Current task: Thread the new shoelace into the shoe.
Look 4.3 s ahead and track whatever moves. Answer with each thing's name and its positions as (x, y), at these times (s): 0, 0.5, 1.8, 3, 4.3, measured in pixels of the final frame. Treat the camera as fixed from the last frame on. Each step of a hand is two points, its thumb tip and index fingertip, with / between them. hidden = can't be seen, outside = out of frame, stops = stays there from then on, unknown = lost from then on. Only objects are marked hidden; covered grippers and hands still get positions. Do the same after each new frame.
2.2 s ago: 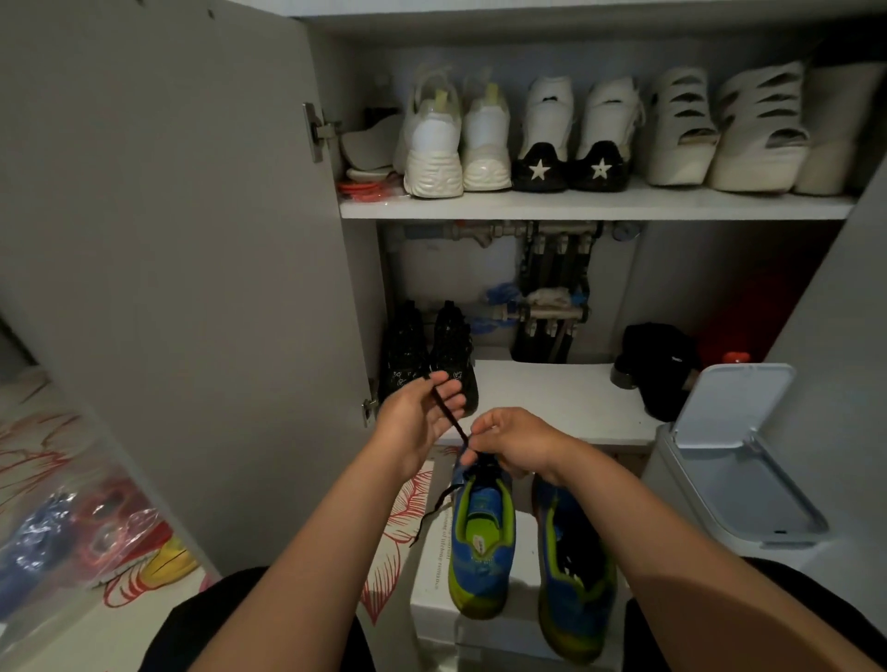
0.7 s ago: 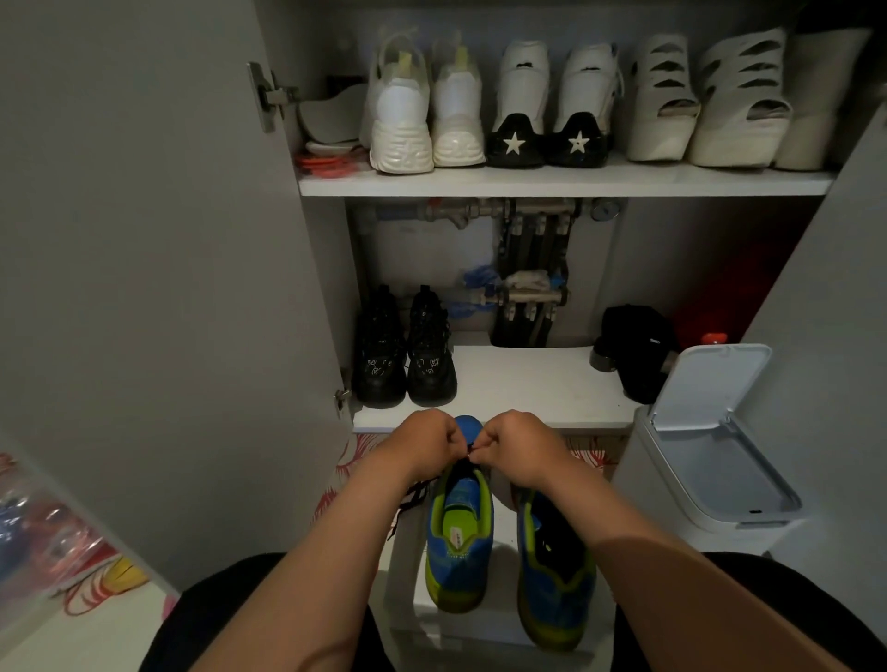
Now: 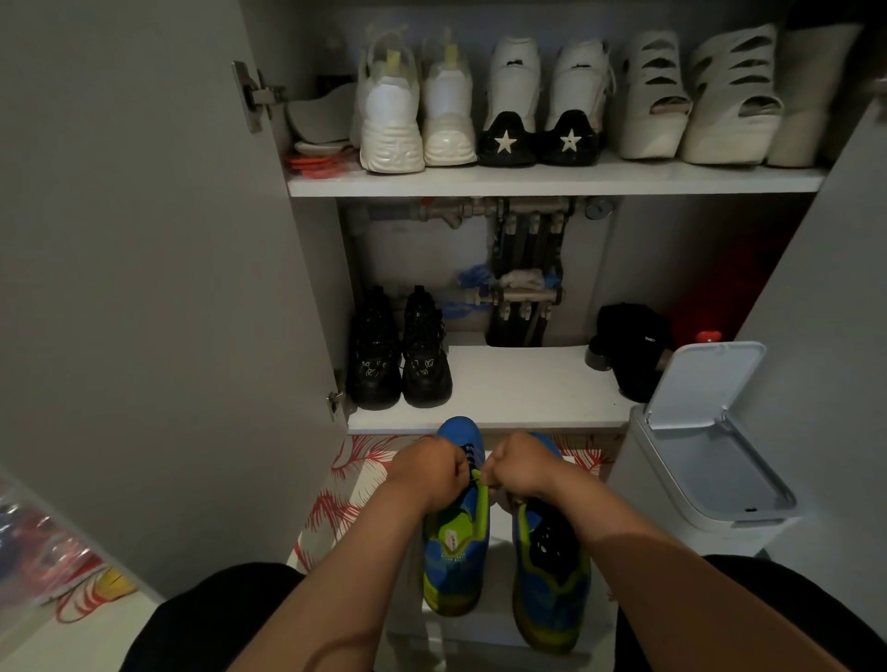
black shoelace: (471, 460) (470, 458) (496, 414) (496, 448) hidden
black shoelace: (552, 543) (552, 543) (552, 543) (552, 543) (546, 516)
left hand: (461, 466)/(455, 479) (470, 470)/(460, 485) (499, 405)/(506, 418) (441, 481)/(447, 478) (517, 463)/(527, 465)
right hand: (498, 483)/(500, 486) (491, 481)/(495, 491) (509, 438)/(502, 426) (507, 396)/(499, 420) (554, 455)/(541, 462)

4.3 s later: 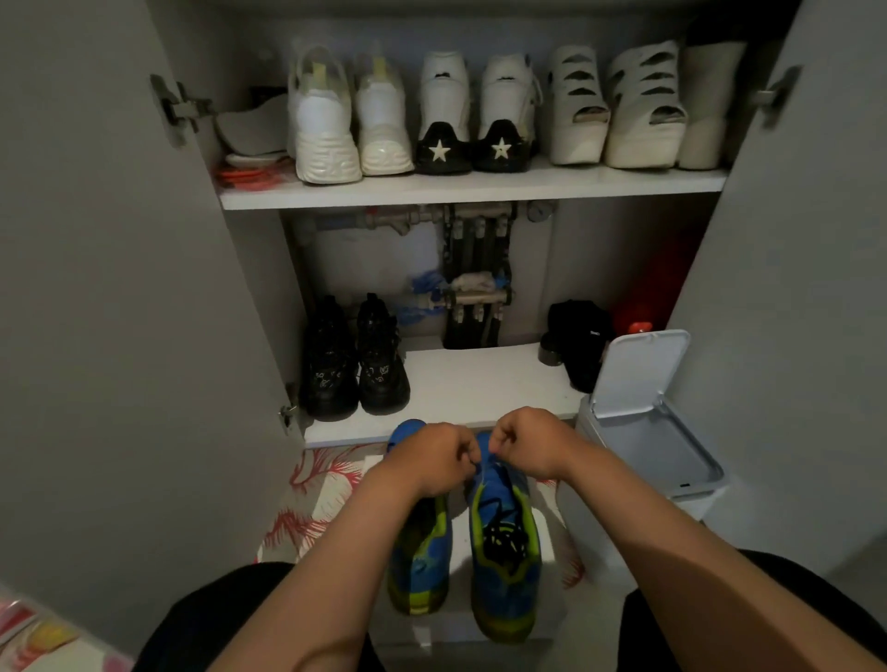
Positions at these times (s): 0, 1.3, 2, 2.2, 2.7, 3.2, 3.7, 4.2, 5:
black shoelace: (499, 510) (475, 414) (513, 451) (524, 432) (525, 467) (526, 444) (527, 439) (541, 430) (500, 417)
left hand: (469, 461)/(478, 462) (447, 365)/(463, 373) (454, 400)/(459, 419) (450, 451)/(444, 470) (526, 390)/(530, 406) (534, 399)/(534, 416) (522, 434)/(532, 450) (525, 395)/(508, 410) (505, 407)/(493, 426)
right hand: (504, 450)/(492, 458) (504, 427)/(506, 438) (556, 461)/(564, 478) (596, 409)/(593, 417) (584, 456)/(562, 438) (537, 412)/(525, 426) (536, 385)/(523, 387) (517, 376)/(510, 382) (499, 415)/(488, 417)

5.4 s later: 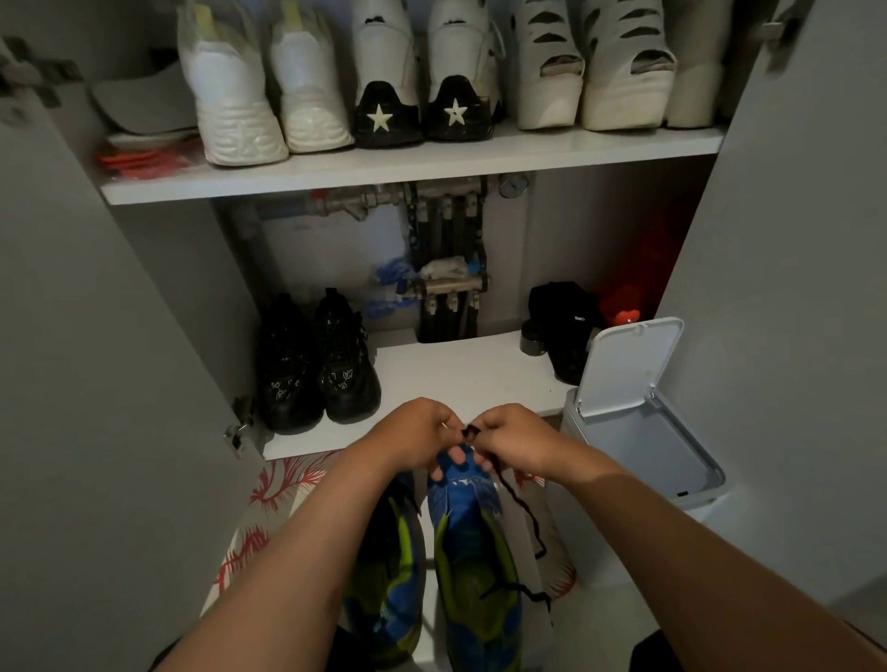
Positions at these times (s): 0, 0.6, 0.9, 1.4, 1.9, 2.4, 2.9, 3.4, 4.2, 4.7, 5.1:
black shoelace: (492, 460) (495, 473) (537, 532) (537, 533) (535, 526) (535, 525) (469, 479) (432, 452) (433, 474) (392, 438) (422, 404)
left hand: (461, 432)/(462, 444) (462, 473)/(459, 470) (465, 487)/(461, 487) (462, 481)/(460, 486) (468, 480)/(460, 485) (459, 479)/(461, 493) (436, 467)/(434, 462) (389, 412)/(395, 419) (401, 465)/(393, 466) (347, 365)/(351, 386) (405, 392)/(407, 402)
right hand: (477, 443)/(468, 453) (498, 461)/(499, 476) (499, 465)/(497, 476) (488, 469)/(488, 477) (488, 483)/(483, 485) (485, 480)/(483, 485) (467, 494)/(472, 474) (459, 490)/(445, 447) (479, 491)/(448, 458) (465, 488)/(448, 439) (420, 417)/(403, 413)

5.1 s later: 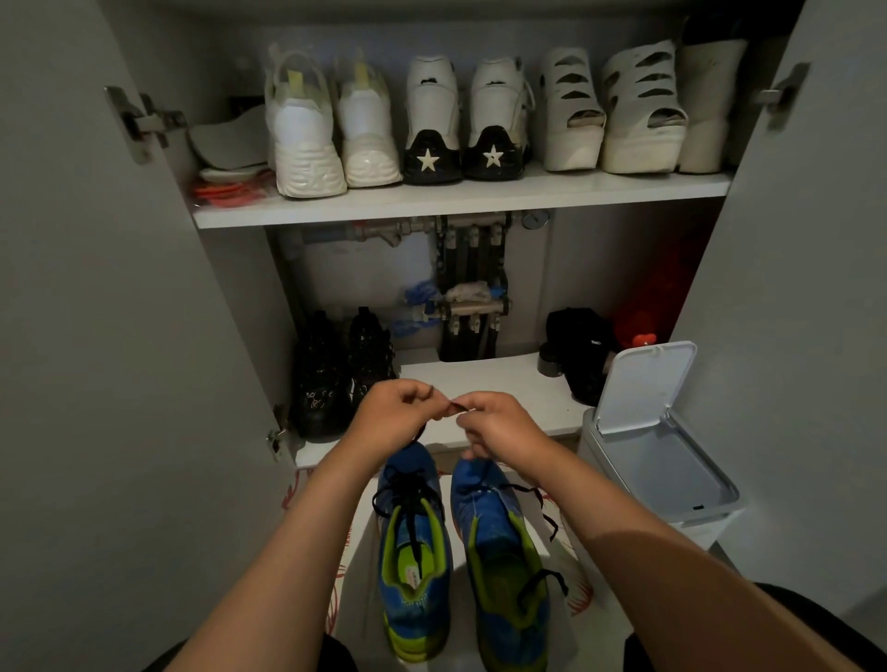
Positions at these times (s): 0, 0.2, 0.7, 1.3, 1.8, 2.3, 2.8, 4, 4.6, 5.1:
black shoelace: (459, 410) (462, 432) (486, 453) (497, 468) (519, 512) (502, 487) (488, 490) (488, 498) (467, 442) (466, 449)
left hand: (445, 398)/(447, 408) (421, 397)/(434, 409) (480, 424)/(489, 436) (477, 435)/(474, 437) (474, 500)/(455, 508) (485, 494)/(482, 509) (469, 494)/(470, 499) (472, 491)/(473, 491) (444, 406)/(449, 416) (464, 438)/(469, 445)
right hand: (456, 423)/(441, 418) (500, 422)/(490, 429) (499, 449)/(487, 405) (479, 443)/(475, 451) (496, 477)/(484, 475) (514, 465)/(509, 465) (501, 484)/(507, 489) (508, 486)/(510, 486) (465, 466)/(485, 480) (446, 395)/(448, 411)

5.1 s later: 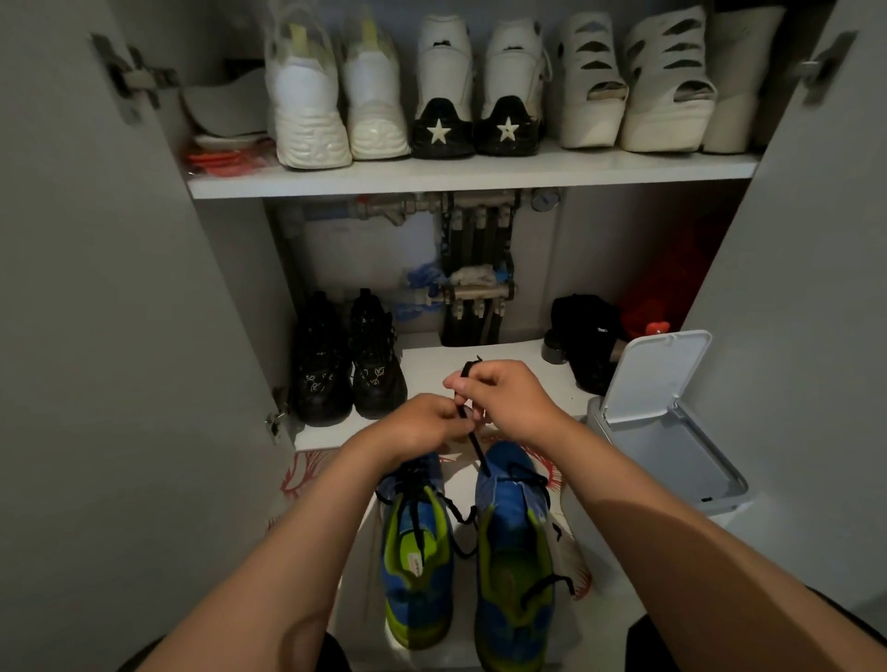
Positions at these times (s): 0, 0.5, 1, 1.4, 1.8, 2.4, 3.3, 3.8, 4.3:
blue and green sneaker: (514, 558) (514, 558) (514, 558) (514, 558) (507, 555) (508, 552) (505, 548) (519, 519) (519, 519)
black shoelace: (473, 436) (440, 426) (441, 438) (477, 477) (484, 479) (465, 473) (458, 473) (491, 448) (492, 423)
left hand: (470, 425)/(475, 432) (409, 352)/(420, 351) (432, 426)/(428, 431) (377, 443)/(387, 426) (450, 468)/(455, 463) (428, 446)/(431, 450) (392, 432)/(384, 446) (403, 347)/(404, 366) (423, 292)/(433, 314)
right hand: (453, 381)/(455, 397) (469, 458)/(464, 462) (455, 439)/(453, 449) (510, 450)/(494, 448) (506, 478)/(499, 477) (496, 485)/(479, 447) (491, 469)/(497, 449) (515, 374)/(505, 363) (506, 321)/(499, 297)

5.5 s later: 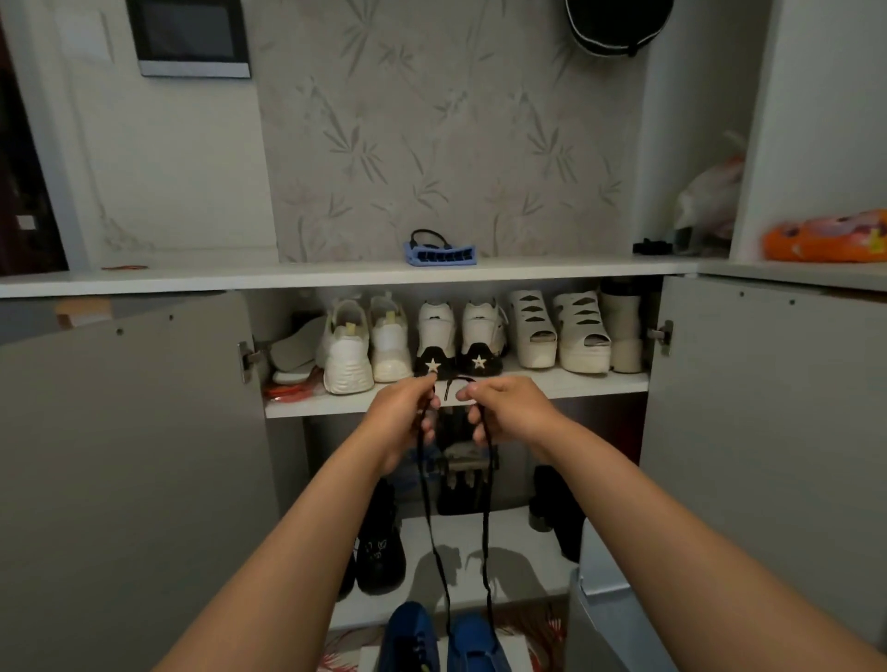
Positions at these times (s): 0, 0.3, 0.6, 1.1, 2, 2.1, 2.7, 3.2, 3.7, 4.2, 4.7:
blue and green sneaker: (409, 641) (409, 641) (409, 641) (409, 641) outside outside outside stops
blue and green sneaker: (475, 646) (475, 646) (475, 646) (475, 646) (475, 646) (475, 646) outside outside outside stops
black shoelace: (478, 485) (472, 515) (487, 646) (502, 645) hidden hidden (460, 652) (493, 657) (478, 652) (472, 609) (447, 565)
left hand: (434, 377)/(435, 395) (457, 495)/(454, 518) (450, 583)/(445, 596) (456, 651)/(441, 620) outside outside (421, 626)/(437, 628) (477, 663)/(480, 632) (452, 629)/(464, 616) (451, 587)/(460, 571) (387, 554)/(377, 572)
right hand: (470, 386)/(458, 401) (480, 505)/(488, 530) (493, 597)/(487, 593) (488, 614)/(475, 617) (426, 667)/(420, 646) (431, 664)/(424, 643) outside/(496, 660) (507, 668)/outside (485, 631)/(484, 626) (451, 583)/(447, 575) (482, 564)/(476, 570)

